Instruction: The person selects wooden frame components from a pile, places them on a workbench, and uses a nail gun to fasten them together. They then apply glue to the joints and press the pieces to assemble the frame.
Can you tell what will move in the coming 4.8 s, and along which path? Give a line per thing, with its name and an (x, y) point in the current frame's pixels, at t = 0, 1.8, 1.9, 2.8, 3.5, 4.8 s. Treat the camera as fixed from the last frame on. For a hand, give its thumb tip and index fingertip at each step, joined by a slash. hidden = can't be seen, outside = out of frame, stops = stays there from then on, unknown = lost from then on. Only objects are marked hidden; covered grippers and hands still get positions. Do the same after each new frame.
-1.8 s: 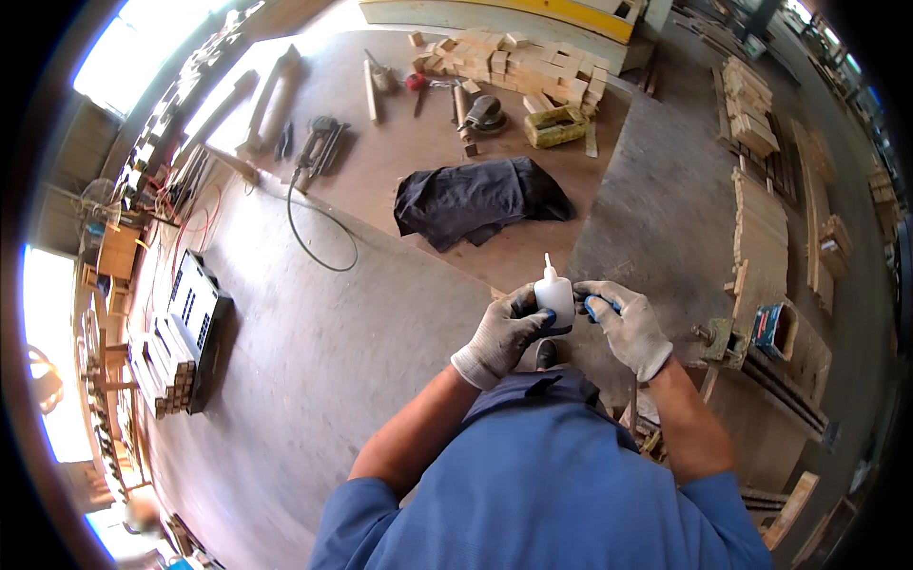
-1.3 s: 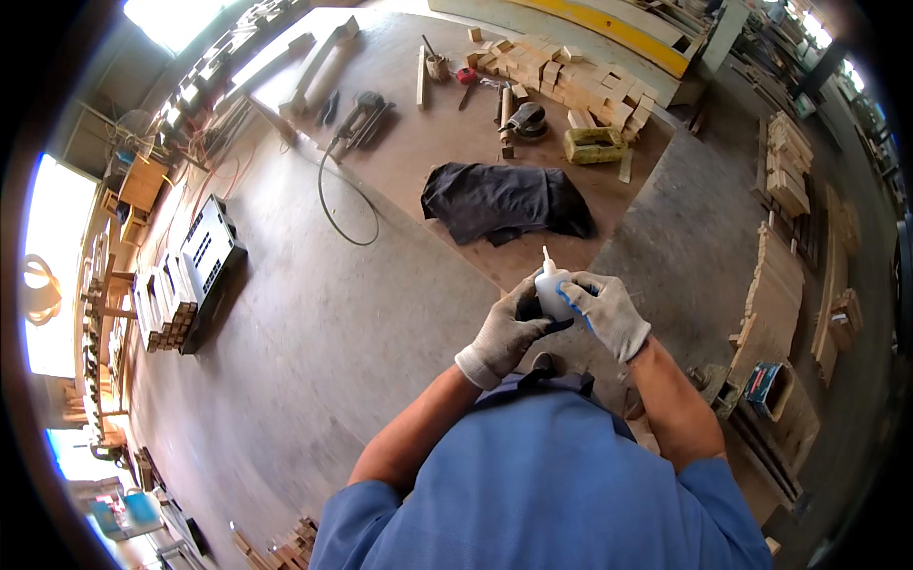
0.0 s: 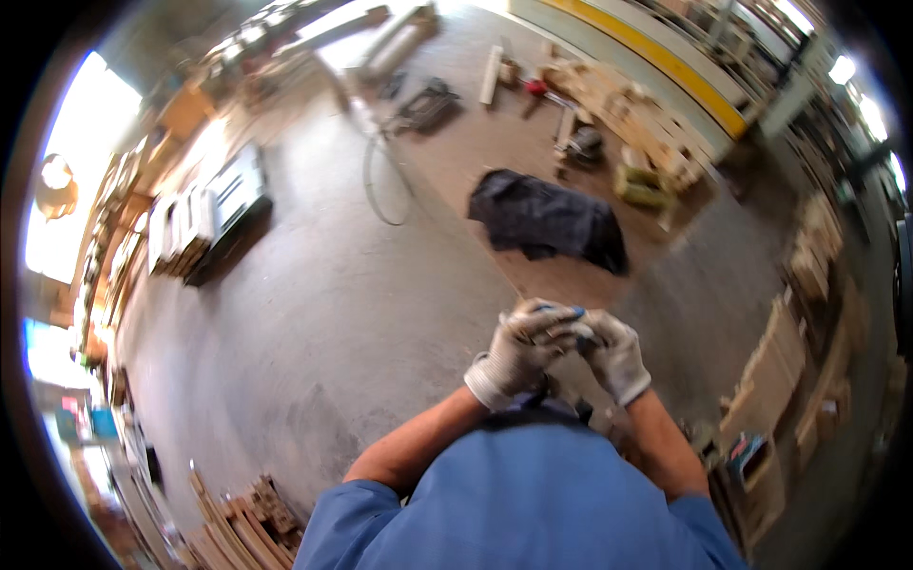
small white glue bottle: (576, 331) (302, 141) (307, 140) (367, 98) (359, 95) (358, 96)
left hand: (574, 342)/(580, 319) (289, 138)/(290, 152) (283, 134)/(287, 146) (311, 146)/(314, 149) (299, 180)/(300, 185) (304, 170)/(305, 175)
right hand: (579, 341)/(576, 329) (302, 144)/(302, 137) (303, 143)/(305, 137) (362, 97)/(363, 100) (360, 89)/(358, 96) (359, 90)/(357, 97)

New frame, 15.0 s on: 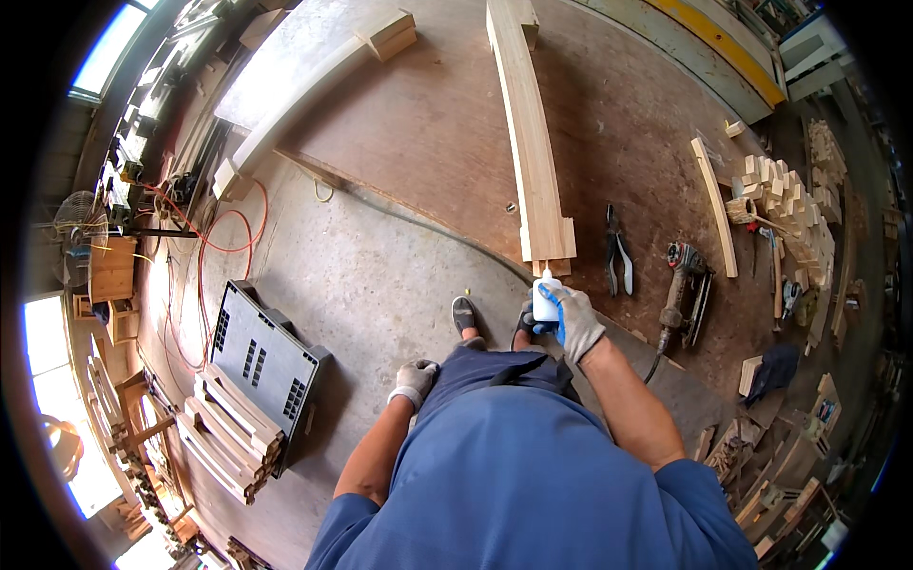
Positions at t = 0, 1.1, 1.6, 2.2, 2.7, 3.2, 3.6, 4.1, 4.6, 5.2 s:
small white glue bottle: (546, 299) (572, 316) (574, 316) (551, 351) (460, 362) (446, 359) (445, 344) (445, 344) (433, 348) (430, 349)
curved wooden beam with tenon: (531, 135) (531, 135) (531, 135) (522, 129) (542, 127) (552, 131) (554, 133) (566, 141) (554, 171) (567, 172)
left hand: (435, 366)/(433, 367) (430, 301)/(434, 304) (507, 218)/(517, 191) (514, 210)/(546, 203) (518, 211)/(569, 207) (535, 195)/(576, 203) (537, 203)/(580, 208) (571, 199)/(580, 196) (562, 235)/(561, 231) (584, 235)/(581, 230)
right hand: (546, 286)/(534, 292) (560, 315)/(561, 309) (559, 314)/(562, 315) (542, 341)/(543, 344) (459, 349)/(462, 354) (445, 348)/(451, 352) (446, 330)/(450, 335) (444, 332)/(448, 335) (433, 337)/(436, 340) (430, 339)/(433, 343)

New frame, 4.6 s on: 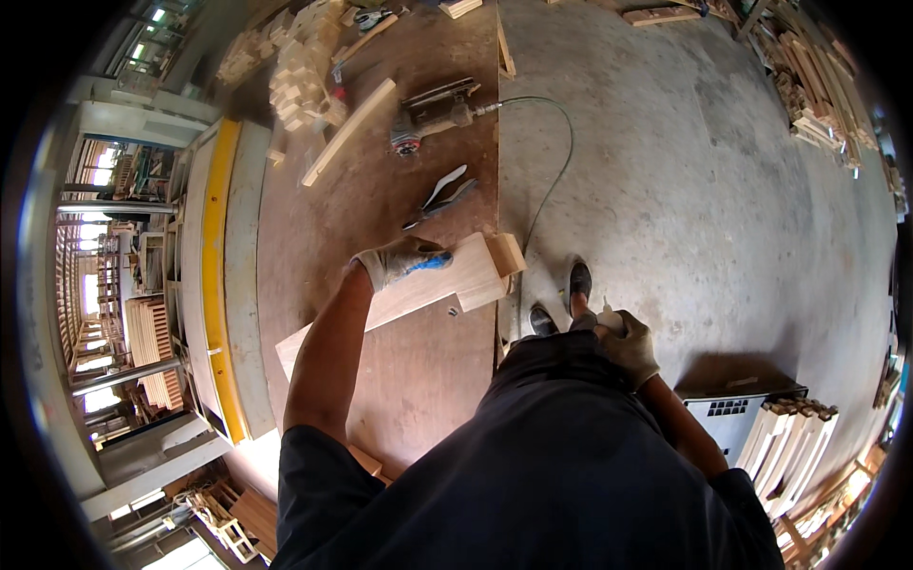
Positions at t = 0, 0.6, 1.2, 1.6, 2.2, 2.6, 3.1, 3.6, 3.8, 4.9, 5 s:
small white glue bottle: (611, 322) (613, 324) (609, 320) (606, 319) (555, 302) (535, 290) (552, 307) (564, 304) (559, 296) (545, 289) (544, 288)
curved wooden beam with tenon: (399, 296) (395, 284) (393, 288) (392, 291) (386, 323) (386, 324) (398, 348) (402, 350) stops
left hand: (449, 262)/(449, 260) (439, 240)/(439, 242) (459, 233)/(447, 234) (465, 238)/(447, 243) (467, 285)/(439, 262) (470, 288)/(440, 265) (486, 331)/(457, 294) (495, 322)/(467, 291) (496, 318)/(469, 283) (484, 323)/(464, 287) (483, 323)/(464, 286)
right hand: (599, 328)/(602, 322) (602, 330)/(606, 322) (596, 326)/(601, 319) (594, 325)/(600, 317) (543, 307)/(551, 299) (527, 293)/(533, 288) (546, 311)/(554, 302) (553, 310)/(561, 304) (553, 303)/(560, 299) (538, 295)/(547, 290) (537, 293)/(548, 287)

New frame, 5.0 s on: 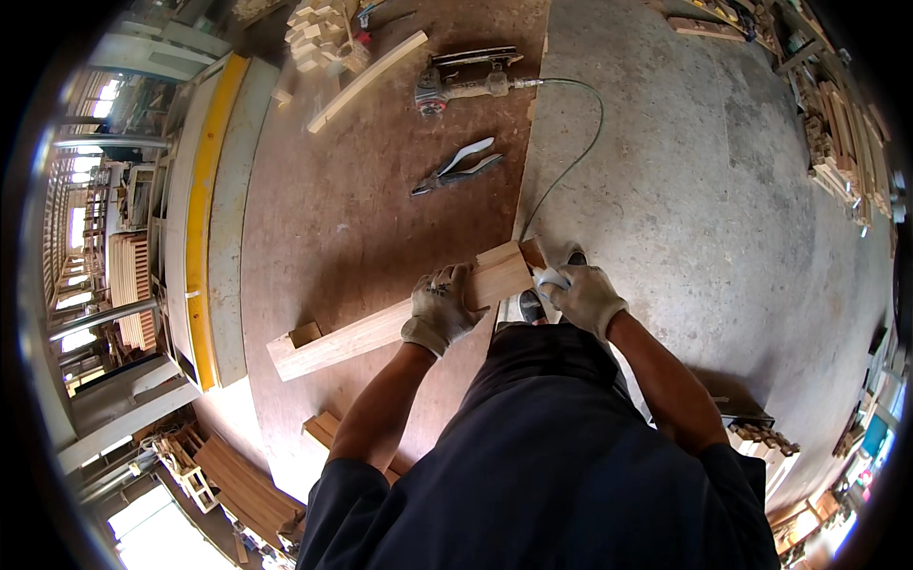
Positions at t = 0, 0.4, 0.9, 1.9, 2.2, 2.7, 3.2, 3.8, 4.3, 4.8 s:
small white glue bottle: (552, 282) (552, 281) (549, 272) (544, 262) (550, 279) (556, 287) (549, 273) (536, 254) (529, 240) (528, 237)
curved wooden beam with tenon: (398, 321) (398, 321) (397, 321) (397, 321) (398, 322) (397, 321) (391, 305) (386, 282) (383, 265) (381, 264)
right hand: (546, 287)/(556, 281) (547, 287)/(558, 281) (542, 279)/(553, 272) (539, 272)/(551, 264) (547, 286)/(561, 280) (551, 294)/(564, 288) (544, 280)/(555, 274) (531, 261)/(542, 254) (525, 248)/(528, 243) (527, 245)/(535, 245)

